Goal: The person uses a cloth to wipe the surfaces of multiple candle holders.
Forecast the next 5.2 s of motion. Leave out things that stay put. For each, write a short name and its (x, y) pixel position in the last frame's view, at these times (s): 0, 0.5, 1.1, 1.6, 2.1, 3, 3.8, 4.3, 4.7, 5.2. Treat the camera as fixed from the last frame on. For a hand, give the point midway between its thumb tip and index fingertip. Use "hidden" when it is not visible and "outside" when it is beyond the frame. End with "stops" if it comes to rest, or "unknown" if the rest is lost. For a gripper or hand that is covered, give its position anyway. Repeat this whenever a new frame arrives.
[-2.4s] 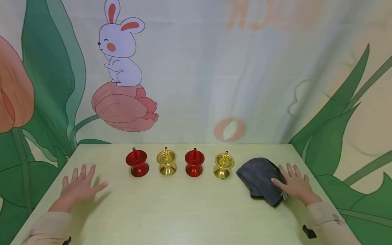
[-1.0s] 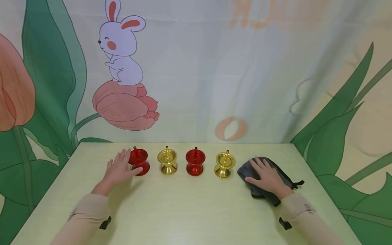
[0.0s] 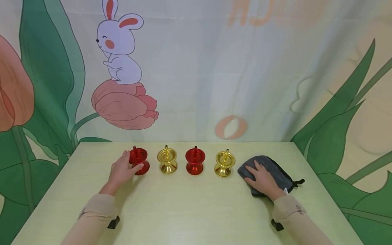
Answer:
red candle holder: (139, 161) (139, 161) (139, 162) (138, 160) (155, 166) (190, 181) (186, 176) (184, 173) (183, 177) (183, 177)
dark gray cloth: (263, 178) (265, 177) (268, 174) (267, 166) (248, 166) (219, 174) (210, 181) (208, 183) (210, 184) (208, 177)
left hand: (141, 155) (140, 153) (143, 153) (142, 152) (159, 157) (194, 173) (192, 174) (190, 169) (188, 173) (188, 174)
right hand: (242, 168) (245, 167) (259, 155) (265, 145) (249, 145) (215, 150) (206, 158) (202, 159) (199, 164) (197, 159)

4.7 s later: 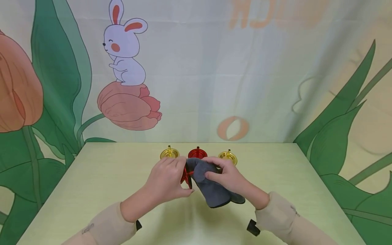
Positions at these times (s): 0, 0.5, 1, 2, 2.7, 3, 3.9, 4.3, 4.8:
dark gray cloth: (211, 182) (210, 175) (213, 182) (214, 187) (213, 189) (214, 190) (215, 193) (215, 192) (219, 181)
right hand: (201, 164) (199, 158) (195, 163) (195, 162) (196, 161) (196, 167) (196, 171) (197, 167) (208, 154)

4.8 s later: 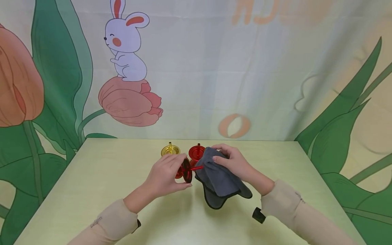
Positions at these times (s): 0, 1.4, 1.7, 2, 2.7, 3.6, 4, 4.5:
red candle holder: (183, 172) (187, 178) (188, 179) (189, 177) (190, 176) (190, 175) stops
dark gray cloth: (220, 178) (213, 189) (213, 190) (213, 188) (215, 189) (215, 190) (212, 191) (216, 192)
left hand: (190, 167) (197, 166) (196, 163) (195, 160) (192, 159) (192, 160) (195, 163) (196, 164)
right hand: (210, 151) (201, 160) (201, 160) (203, 157) (205, 158) stops

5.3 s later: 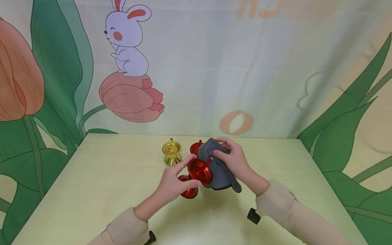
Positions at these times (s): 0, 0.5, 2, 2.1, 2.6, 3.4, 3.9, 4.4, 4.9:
red candle holder: (195, 177) (188, 159) (193, 163) (192, 165) (192, 169) (192, 163) (197, 169) (196, 164) (192, 166)
dark gray cloth: (218, 166) (210, 172) (212, 181) (212, 182) (213, 184) (212, 183) (217, 182) (218, 181) (213, 181)
left hand: (198, 164) (186, 145) (189, 152) (189, 152) (189, 151) (192, 152) (195, 155) (194, 154) (194, 161)
right hand: (212, 144) (210, 153) (209, 154) (208, 153) (206, 155) (207, 154) (210, 156) (211, 154) (207, 158)

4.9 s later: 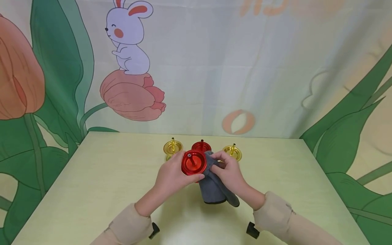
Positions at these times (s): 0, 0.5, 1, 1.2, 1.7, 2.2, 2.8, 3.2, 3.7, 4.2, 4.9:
red candle holder: (194, 167) (194, 183) (174, 162) (159, 147) (147, 147) (146, 150) (143, 152) stops
gold candle holder: (173, 150) (173, 150) (173, 150) (173, 150) (173, 150) (173, 150) (173, 150) (173, 150) (173, 150) (175, 153) (179, 156)
dark gray cloth: (215, 182) (221, 192) (222, 191) (225, 190) (229, 189) (232, 190) stops
left hand: (196, 161) (197, 175) (175, 155) (161, 141) (150, 140) (149, 144) (146, 141) (161, 130) (176, 142) (176, 146) (180, 148)
right hand: (209, 159) (207, 165) (214, 165) (219, 165) (222, 166) (225, 166) stops

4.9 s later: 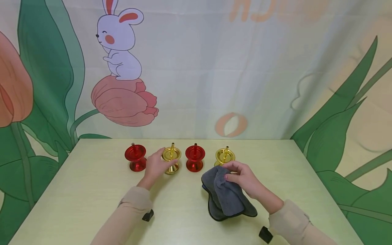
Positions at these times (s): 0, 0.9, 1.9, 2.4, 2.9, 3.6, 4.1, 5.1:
gold candle holder: (171, 160) (190, 170) (190, 171) (189, 171) (193, 173) (187, 171) (187, 176) (188, 176)
dark gray cloth: (227, 193) (219, 164) (213, 173) (214, 174) (215, 167) (211, 173) (218, 185) (218, 189)
left hand: (174, 151) (193, 163) (198, 162) (197, 163) (201, 166) (195, 164) (197, 169) (198, 169)
right hand: (221, 168) (219, 143) (208, 152) (211, 152) (208, 146) (200, 167) stops

